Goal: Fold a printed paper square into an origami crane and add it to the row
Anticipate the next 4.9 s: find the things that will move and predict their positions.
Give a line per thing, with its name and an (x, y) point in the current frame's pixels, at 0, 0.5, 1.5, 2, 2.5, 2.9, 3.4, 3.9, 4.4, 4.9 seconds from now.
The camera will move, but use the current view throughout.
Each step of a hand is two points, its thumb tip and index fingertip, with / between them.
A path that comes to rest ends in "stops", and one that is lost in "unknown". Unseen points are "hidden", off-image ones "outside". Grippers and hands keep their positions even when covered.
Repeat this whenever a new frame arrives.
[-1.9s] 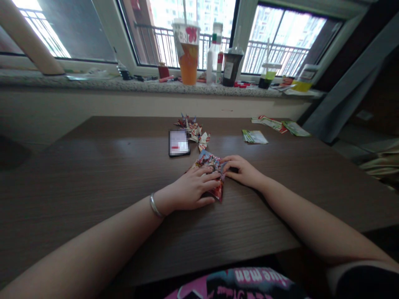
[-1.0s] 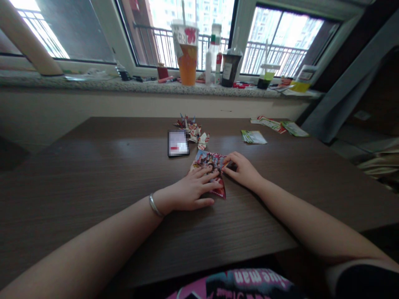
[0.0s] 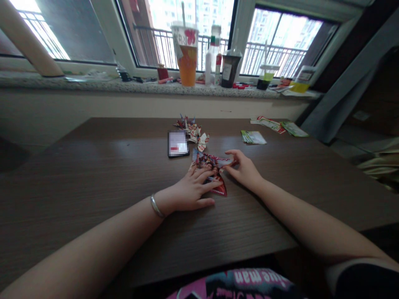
left hand: (214, 203)/(223, 184) (214, 204)/(222, 184) (215, 203)/(223, 183) (215, 203)/(225, 186) (214, 204)/(223, 182) (214, 203)/(222, 183) (214, 192)/(217, 164) (215, 185)/(212, 154) (211, 177)/(213, 159) (214, 174)/(212, 170)
right hand: (225, 167)/(224, 158) (225, 162)/(228, 168) (223, 168)/(225, 169) (219, 168)/(223, 161) (222, 167)/(227, 168) (223, 168)/(228, 168) (222, 166)/(224, 167) (221, 172)/(219, 170) (224, 173)/(216, 168) (218, 173)/(217, 172)

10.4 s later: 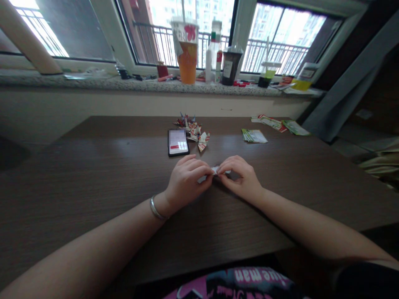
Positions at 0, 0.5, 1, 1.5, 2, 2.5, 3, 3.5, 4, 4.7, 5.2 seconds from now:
left hand: (212, 175)/(211, 176) (212, 174)/(211, 178) (211, 173)/(208, 177) (210, 174)/(209, 176) (208, 172)/(207, 174) (208, 174)/(207, 172) (197, 161)/(200, 157) (196, 162)/(196, 162) (199, 166)/(200, 163) (196, 164)/(201, 162) (199, 168)/(199, 166)
right hand: (220, 175)/(219, 176) (221, 175)/(220, 176) (223, 174)/(222, 175) (225, 172)/(223, 174) (225, 171)/(223, 170) (226, 172)/(224, 174) (226, 172)/(226, 175) (221, 175)/(220, 174) (224, 169)/(221, 156) (222, 176)/(219, 176) (221, 183)/(219, 184)

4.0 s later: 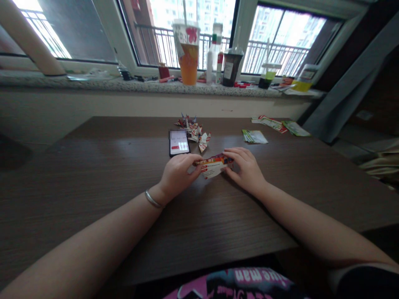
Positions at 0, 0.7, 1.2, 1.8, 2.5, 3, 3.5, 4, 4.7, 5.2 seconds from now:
colorful printed paper square: (213, 165) (212, 165) (209, 168) (210, 170) (209, 171) (209, 173) (209, 175) (210, 174) stops
left hand: (202, 164)/(202, 162) (198, 162)/(203, 160) (201, 166)/(201, 165) (206, 183)/(215, 183) (208, 191)/(219, 186) (212, 195)/(222, 186) (212, 198)/(221, 186) (213, 200)/(224, 187) (213, 199)/(224, 187) (213, 200)/(223, 184)
right hand: (226, 167)/(223, 154) (224, 174)/(221, 175) (223, 182)/(221, 183) (226, 178)/(222, 178) (222, 175)/(220, 176) (223, 174)/(223, 175) (224, 173)/(223, 174) (224, 170)/(222, 164) (225, 166)/(225, 167) (226, 167)/(225, 158)

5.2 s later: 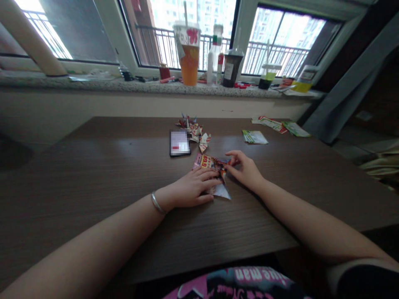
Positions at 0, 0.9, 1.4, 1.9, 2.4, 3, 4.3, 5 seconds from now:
left hand: (213, 199)/(223, 183) (213, 199)/(221, 182) (214, 200)/(219, 165) (212, 190)/(217, 159) (210, 184)/(217, 156) (214, 181)/(216, 159) (216, 172)/(213, 168) (216, 173)/(217, 169)
right hand: (226, 167)/(225, 158) (223, 173)/(225, 172) (223, 170)/(223, 169) (223, 173)/(227, 175) (223, 173)/(223, 174) stops

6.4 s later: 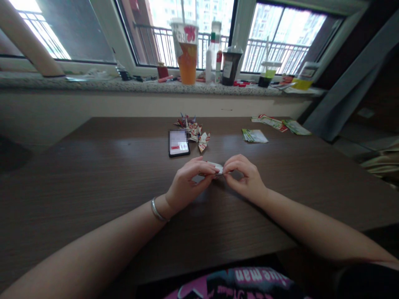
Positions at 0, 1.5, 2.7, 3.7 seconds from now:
left hand: (213, 176)/(215, 175) (212, 179)/(214, 180) (210, 177)/(210, 180) (208, 175)/(207, 177)

